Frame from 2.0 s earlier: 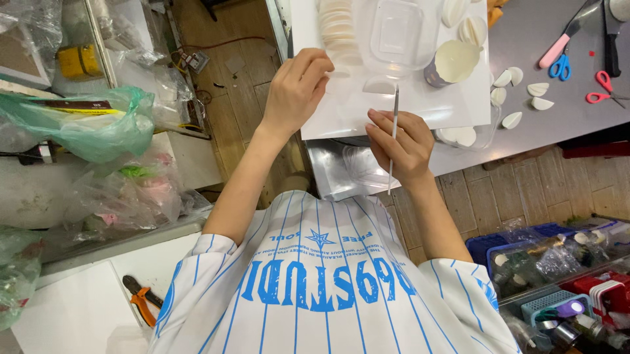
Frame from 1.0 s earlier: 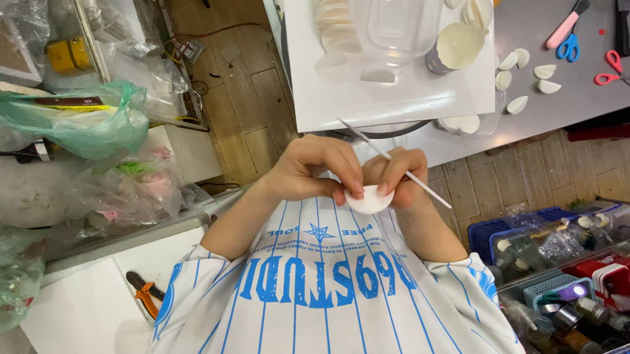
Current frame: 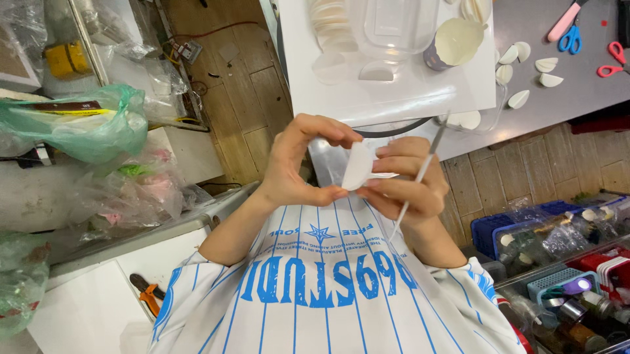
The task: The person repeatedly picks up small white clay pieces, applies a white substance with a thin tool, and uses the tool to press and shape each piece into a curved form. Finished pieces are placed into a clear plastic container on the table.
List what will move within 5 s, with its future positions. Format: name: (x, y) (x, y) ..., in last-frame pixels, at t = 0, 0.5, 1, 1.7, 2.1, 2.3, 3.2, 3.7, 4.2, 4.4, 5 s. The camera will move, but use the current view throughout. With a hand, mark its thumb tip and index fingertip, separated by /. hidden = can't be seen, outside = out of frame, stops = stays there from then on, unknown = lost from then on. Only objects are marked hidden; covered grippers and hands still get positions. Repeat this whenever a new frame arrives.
thin white brush: (419, 177) (525, 56) (500, 25) (450, 192) (463, 176) (424, 123) (390, 106) (382, 126) (422, 175) (421, 169) (405, 170)
folded white paper disc: (357, 166) (330, 149) (329, 145) (353, 167) (349, 152) (337, 145) (335, 144) (332, 137) (353, 158) (359, 164) (359, 164)
layered white paper half-discs: (375, 72) (375, 72) (375, 72) (375, 72) (375, 72) (375, 72) (370, 90) (371, 118) (363, 167) stops
left hand: (346, 191)/(337, 136) (313, 156)/(324, 140) (308, 149)/(319, 141) (329, 165)/(342, 156) (324, 154)/(336, 146) (315, 148)/(331, 139) (316, 146)/(330, 135) (309, 140)/(330, 126) (337, 170)/(351, 142) (343, 179)/(354, 147) (349, 172)/(353, 154)
right hand: (351, 191)/(373, 179) (495, 35)/(479, 35) (463, 23)/(460, 34) (405, 209)/(378, 176) (399, 169)/(395, 148) (398, 96)/(400, 89) (367, 106)/(382, 101) (380, 126)/(371, 118) (369, 176)/(374, 175) (368, 174)/(373, 173) (372, 163)/(376, 164)

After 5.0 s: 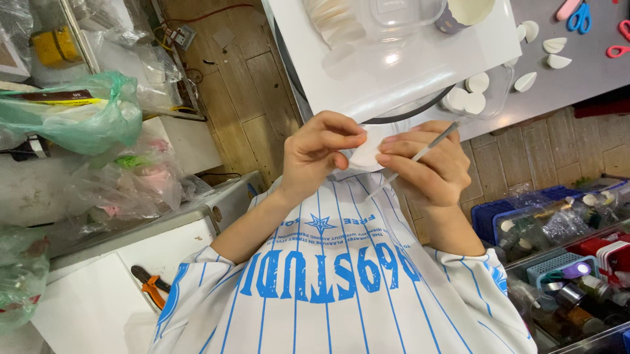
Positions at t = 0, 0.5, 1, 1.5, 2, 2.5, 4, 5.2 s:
thin white brush: (413, 159) (403, 153) (399, 146) (491, 114) outside (475, 155) (419, 149) (410, 139)
folded white paper disc: (365, 154) (358, 151) (358, 137) (358, 143) (362, 144) (350, 144) (381, 138) (370, 119)
layered white paper half-discs: (365, 154) (358, 151) (359, 137) (359, 143) (364, 144) (351, 143) (381, 138) (371, 119)
folded white paper disc: (340, 55) (340, 55) (340, 55) (340, 55) (340, 55) (340, 55) (346, 62) (367, 113)
left hand: (354, 163)/(359, 144) (354, 149)/(355, 140) (366, 141)/(363, 132) (363, 140)/(367, 128) (355, 140)/(363, 127) (342, 134)/(352, 123) (340, 69)/(329, 65) (354, 120)/(350, 122)
right hand: (379, 153)/(383, 154) (374, 150)/(375, 150) (369, 142)/(376, 129) (441, 99)/(443, 70) outside (457, 158)/(438, 143) (388, 138)/(398, 134) (378, 121)/(385, 120)

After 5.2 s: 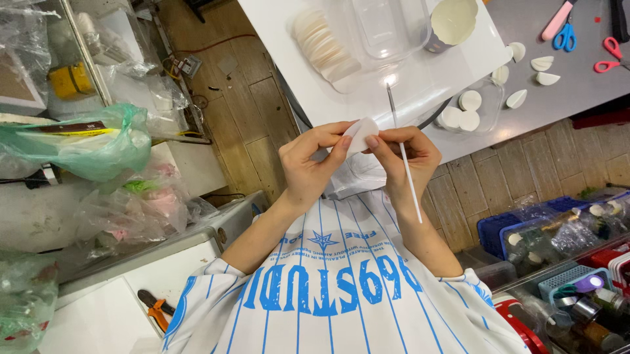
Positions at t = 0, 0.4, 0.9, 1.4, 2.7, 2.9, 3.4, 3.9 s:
thin white brush: (404, 153) (402, 153) (395, 155) (383, 164) (396, 165) (408, 155) (403, 159) (400, 159)
folded white paper disc: (364, 136) (364, 136) (358, 148) (351, 159) (358, 184) (365, 151) (363, 165) (355, 165)
layered white paper half-discs: (364, 136) (364, 136) (358, 148) (351, 159) (358, 184) (365, 151) (363, 165) (355, 165)
left hand: (349, 137)/(345, 139) (354, 142)/(349, 143) (350, 149)/(345, 131) (354, 145)/(340, 144) (351, 163)/(355, 155) (367, 180)/(359, 134) (361, 191)/(345, 142) (362, 192)/(350, 146)
right hand: (372, 137)/(379, 136) (372, 139)/(378, 138) (361, 153)/(370, 147) (346, 169)/(360, 153) (365, 177)/(371, 170) (371, 151)/(380, 146) (370, 183)/(387, 160) (372, 182)/(382, 159)

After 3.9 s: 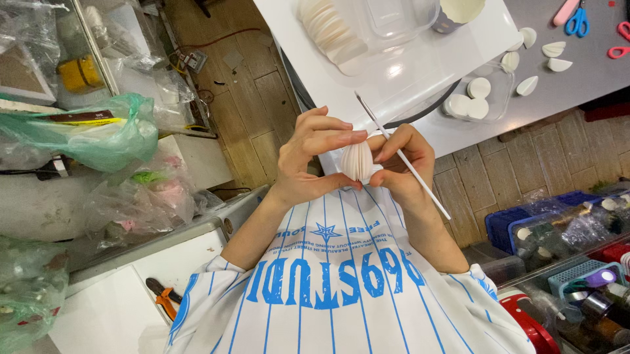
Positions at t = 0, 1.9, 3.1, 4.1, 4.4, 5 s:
thin white brush: (403, 155) outside (398, 128) (338, 163) (384, 168) (418, 173)
white square board: (388, 44) outside (340, 58) stops
folded white paper disc: (357, 161) outside outside hidden hidden hidden
layered white paper half-discs: (357, 161) outside outside hidden hidden hidden
folded white paper disc: hidden (299, 63) (283, 78) (306, 178) (339, 177) (364, 174)
left hand: (363, 189)/(352, 142) (301, 109)/(287, 88) (287, 96)/(291, 86) (288, 204)/(284, 195) (322, 202)/(315, 184) (359, 196)/(340, 161)
right hand: (374, 179)/(385, 156) outside (382, 147)/(368, 138) (321, 184)/(319, 155) (351, 174)/(353, 159) (369, 199)/(384, 185)

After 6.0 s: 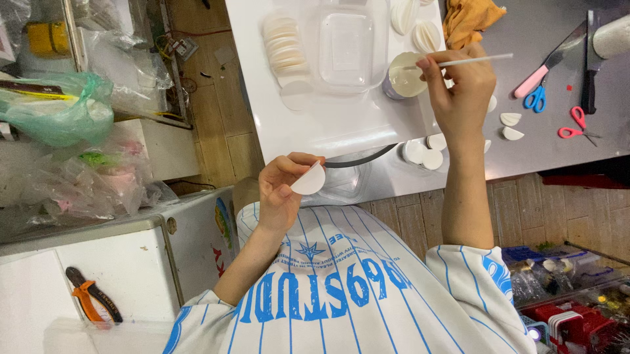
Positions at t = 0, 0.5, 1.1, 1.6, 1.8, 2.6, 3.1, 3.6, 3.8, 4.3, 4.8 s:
thin white brush: (458, 62) (497, 126) (448, 209) (484, 96) (447, 75) (409, 180) (405, 175) (371, 180) (384, 175) (389, 179) (394, 164)
folded white paper disc: (309, 180) (312, 174) (338, 194) (335, 178) (333, 179) (319, 171) (318, 171) (342, 193) (348, 181) (351, 182) (344, 151)
folded white paper disc: (295, 88) (295, 88) (295, 88) (295, 88) (295, 88) (295, 88) (295, 88) (295, 88) (295, 88) (300, 94) (333, 149)
left hand: (289, 190)/(305, 173) (286, 181)/(309, 169) (309, 196)/(332, 186) (327, 196)/(318, 150) (323, 192)/(324, 155) (313, 177)/(328, 145) (313, 176)/(326, 144) (335, 209)/(329, 177) (318, 150)/(305, 120) (296, 99)/(291, 100) (325, 153)/(320, 157)
right hand: (421, 59)/(420, 68) (474, 116)/(448, 116) (393, 219)/(370, 197) (434, 81)/(439, 90) (419, 73)/(426, 78) (359, 170)/(352, 157) (359, 165)/(352, 157) (350, 194)/(349, 184) (354, 179)/(364, 172) (358, 182)/(371, 175) (352, 157)/(369, 155)

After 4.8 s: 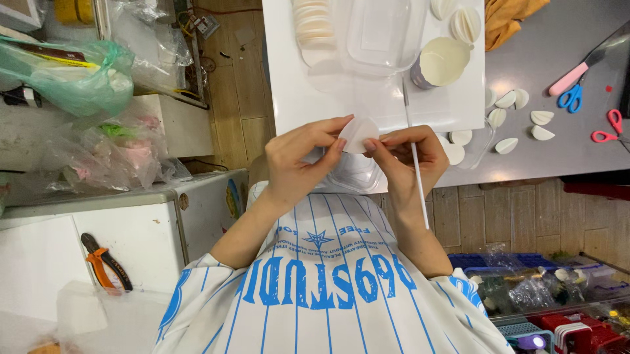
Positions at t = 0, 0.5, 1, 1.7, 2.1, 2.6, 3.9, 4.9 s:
thin white brush: (414, 153) (412, 154) (402, 164) (398, 164) (410, 139) (407, 145) (398, 154) (394, 152)
folded white paper disc: (363, 136) (363, 136) (354, 149) (359, 164) (367, 131) (364, 123) stops
folded white paper disc: (352, 133) (358, 135) (352, 149) (359, 164) hidden hidden hidden hidden
folded white paper disc: hidden hidden hidden (320, 70) (320, 70) (320, 70) (318, 65) (346, 151)
left hand: (343, 137)/(338, 140) (347, 143)/(337, 151) (343, 146)/(333, 132) (357, 174)/(340, 159) (324, 88)/(318, 66) (321, 80)/(310, 78) (307, 68)/(304, 71) (343, 145)/(335, 124)
right hand: (370, 143)/(389, 143) (367, 140)/(386, 142) (358, 153)/(377, 153) (368, 154)/(375, 155) (385, 122)/(395, 116) (386, 133)/(388, 131) (378, 139)/(380, 137) (362, 156)/(368, 145)

